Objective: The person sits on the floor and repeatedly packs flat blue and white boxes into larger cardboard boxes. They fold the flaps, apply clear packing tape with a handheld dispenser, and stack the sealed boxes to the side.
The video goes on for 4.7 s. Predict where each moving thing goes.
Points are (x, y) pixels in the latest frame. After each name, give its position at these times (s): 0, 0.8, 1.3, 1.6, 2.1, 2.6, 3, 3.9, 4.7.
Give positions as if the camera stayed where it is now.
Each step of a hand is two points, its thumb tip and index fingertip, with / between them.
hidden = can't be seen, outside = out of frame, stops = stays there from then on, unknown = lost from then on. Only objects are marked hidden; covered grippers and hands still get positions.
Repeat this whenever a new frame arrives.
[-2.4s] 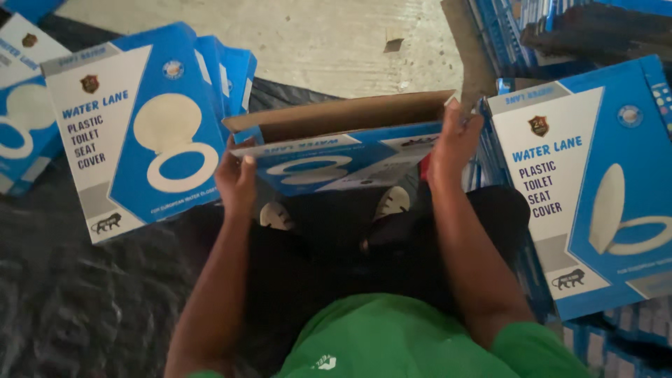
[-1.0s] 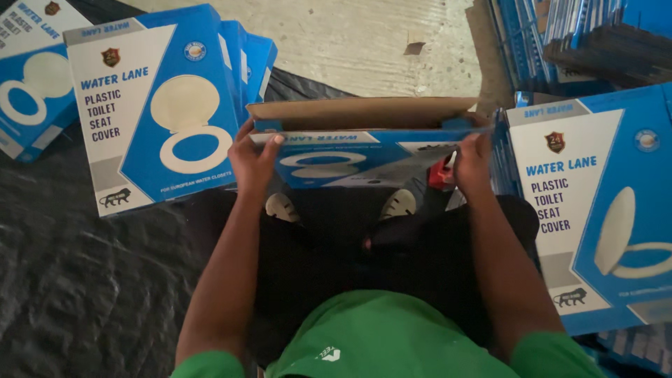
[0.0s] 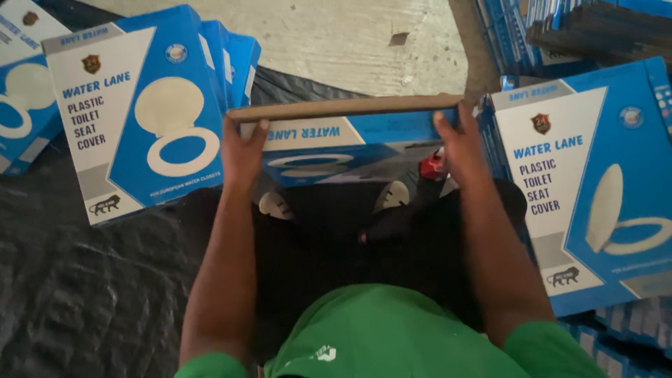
left hand: (264, 121)/(243, 107) (338, 148)/(318, 96) (352, 161)/(370, 108) (354, 148)/(368, 107) (367, 160)/(361, 98) (357, 131)/(361, 105) (360, 132)/(364, 109) (289, 159)/(293, 112) (282, 152)/(293, 116)
right hand: (435, 116)/(451, 99) (430, 115)/(442, 94) (426, 117)/(444, 99) (434, 119)/(446, 92) (422, 139)/(425, 100) (432, 114)/(435, 83) (406, 143)/(417, 96) (394, 145)/(403, 103) (385, 138)/(377, 104)

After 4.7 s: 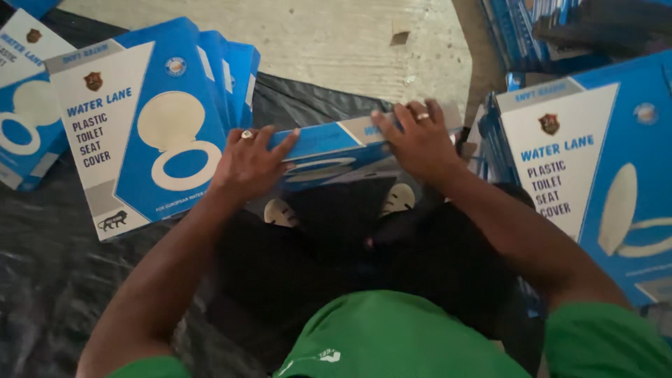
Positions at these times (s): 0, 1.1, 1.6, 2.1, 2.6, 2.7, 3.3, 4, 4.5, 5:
blue and white toilet seat cover box: (341, 150) (359, 149) (355, 121) (356, 117) (352, 122) (352, 123) (350, 117) (355, 111) stops
strip of clear tape: hidden hidden hidden hidden hidden hidden (439, 159) (442, 163) (442, 165) (454, 153)
left hand: (287, 165)/(296, 129) (383, 138)/(398, 104) (371, 128)/(384, 101) (367, 135)/(383, 107) (365, 141)/(379, 110) (364, 141)/(378, 110) (357, 136)/(375, 104) (357, 131)/(377, 97) (353, 134)/(370, 98) (354, 127)/(373, 93)
right hand: (389, 146)/(378, 113) (407, 130)/(407, 90) (445, 166)/(444, 167) (437, 155)/(439, 155) (439, 155)/(446, 146) (440, 154)/(448, 146) (439, 167)/(441, 166) (442, 170)/(443, 164) (442, 164)/(440, 167) (433, 169)/(431, 172)

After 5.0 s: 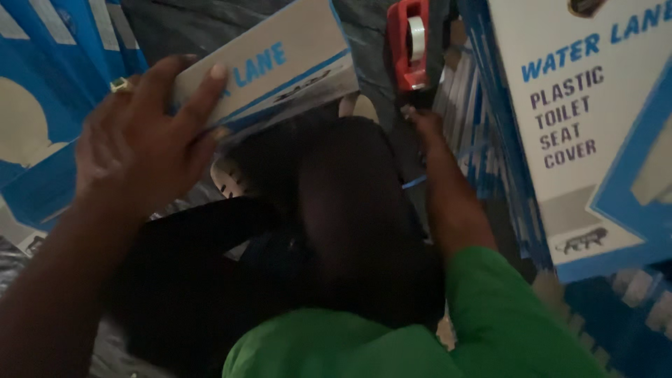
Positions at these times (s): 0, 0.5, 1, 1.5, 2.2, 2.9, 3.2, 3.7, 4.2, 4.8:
blue and white toilet seat cover box: (194, 110) (188, 163) (189, 171) (198, 164) (187, 172) (184, 175) (184, 175) (183, 178) (201, 165) (200, 163)
strip of clear tape: (420, 103) (428, 119) (365, 107) (369, 100) hidden hidden hidden hidden hidden hidden
left hand: (215, 137)/(221, 73) (236, 162)/(260, 108) (240, 177)/(254, 123) (238, 183)/(250, 128) (238, 181)/(253, 130) (240, 181)/(252, 127) (242, 182)/(256, 126) (236, 179)/(257, 129) (237, 179)/(262, 126) (242, 169)/(258, 116)
right hand: (405, 107)/(403, 109) (445, 105)/(434, 95) (369, 95)/(366, 108) (362, 94)/(388, 102) (365, 124)/(368, 55) (358, 116)/(357, 118) (355, 121)/(359, 119) (343, 122)/(348, 111) (355, 82)/(348, 39) (343, 70)/(338, 38)

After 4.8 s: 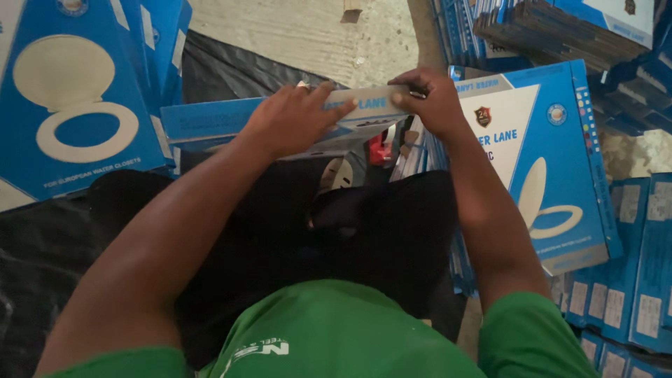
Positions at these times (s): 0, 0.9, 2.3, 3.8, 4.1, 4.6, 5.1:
blue and white toilet seat cover box: (292, 124) (310, 100) (322, 80) (284, 93) (282, 95) (327, 83) (332, 87)
strip of clear tape: hidden hidden hidden (381, 151) (379, 154) (416, 156) (362, 95)
left hand: (333, 127)/(354, 100) (269, 121)/(286, 81) (261, 104)/(255, 89) (227, 117)/(241, 93) (221, 122)/(237, 95) (269, 114)/(263, 95) (286, 127)/(282, 107)
right hand: (397, 95)/(396, 80) (386, 76)/(369, 36) (390, 150)/(393, 149) (383, 159)/(383, 155) (381, 154)/(380, 154) (426, 145)/(419, 145) (369, 92)/(366, 91)

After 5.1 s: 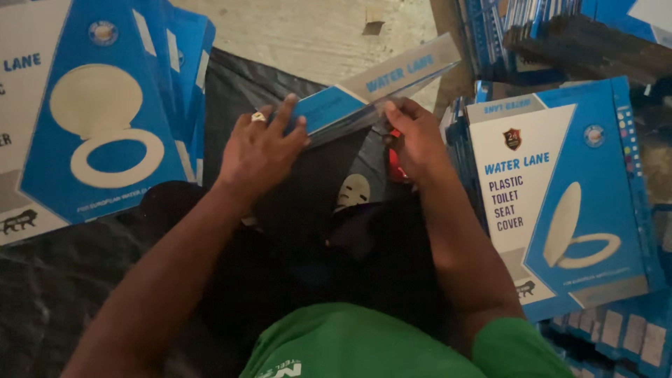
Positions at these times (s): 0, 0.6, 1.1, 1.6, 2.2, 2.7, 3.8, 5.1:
blue and white toilet seat cover box: (352, 100) (349, 101) (356, 103) (362, 101) (360, 104) (358, 104) (337, 105) (325, 101)
strip of clear tape: (383, 107) (374, 100) (375, 97) hidden hidden hidden hidden hidden
left hand: (304, 141)/(300, 121) (307, 143)/(304, 124) (311, 147)/(308, 125) (311, 148)/(308, 127) (311, 144)/(311, 122) (308, 139)/(311, 118) (271, 128)/(262, 110) (270, 145)/(254, 137)
right hand: (392, 104)/(388, 103) (383, 104)/(380, 109) (380, 100)/(376, 110) (375, 114)/(388, 113) (371, 96)/(392, 69) (350, 127)/(340, 83) (316, 105)/(297, 88) (417, 158)/(420, 155)

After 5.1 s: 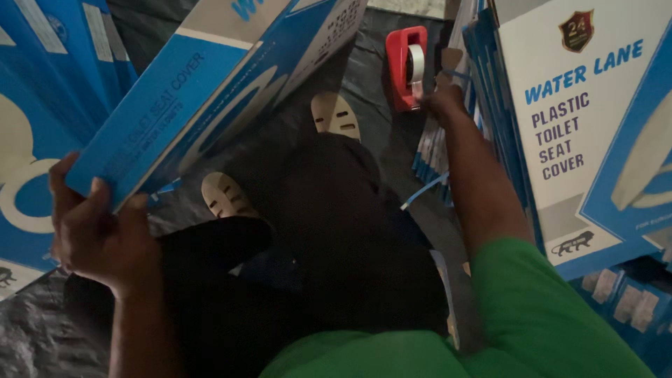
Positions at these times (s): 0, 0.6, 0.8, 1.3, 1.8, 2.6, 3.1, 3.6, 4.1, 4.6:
blue and white toilet seat cover box: (220, 79) (205, 89) (201, 91) (175, 99) (229, 68) (218, 123) (231, 111) (267, 95) (247, 127) (267, 124)
strip of clear tape: hidden (422, 94) (420, 115) (413, 106) (373, 117) (197, 165) (199, 146) (244, 114) hidden hidden
left hand: (141, 184)/(102, 185) (132, 185)/(96, 185) (116, 188)/(89, 182) (87, 204)/(88, 203) (141, 179)/(109, 174) (170, 207)/(141, 191) (175, 208)/(147, 193) (175, 211)/(144, 197) (184, 205)/(158, 189) (193, 202)/(169, 184)
right hand: (420, 95)/(426, 89) (425, 101)/(422, 101) (426, 121)/(428, 114) (417, 110)/(415, 116) (448, 118)/(434, 113) (211, 170)/(212, 166) (211, 158)/(220, 162) (251, 151)/(277, 145) (200, 170)/(179, 109) (212, 145)/(207, 107)

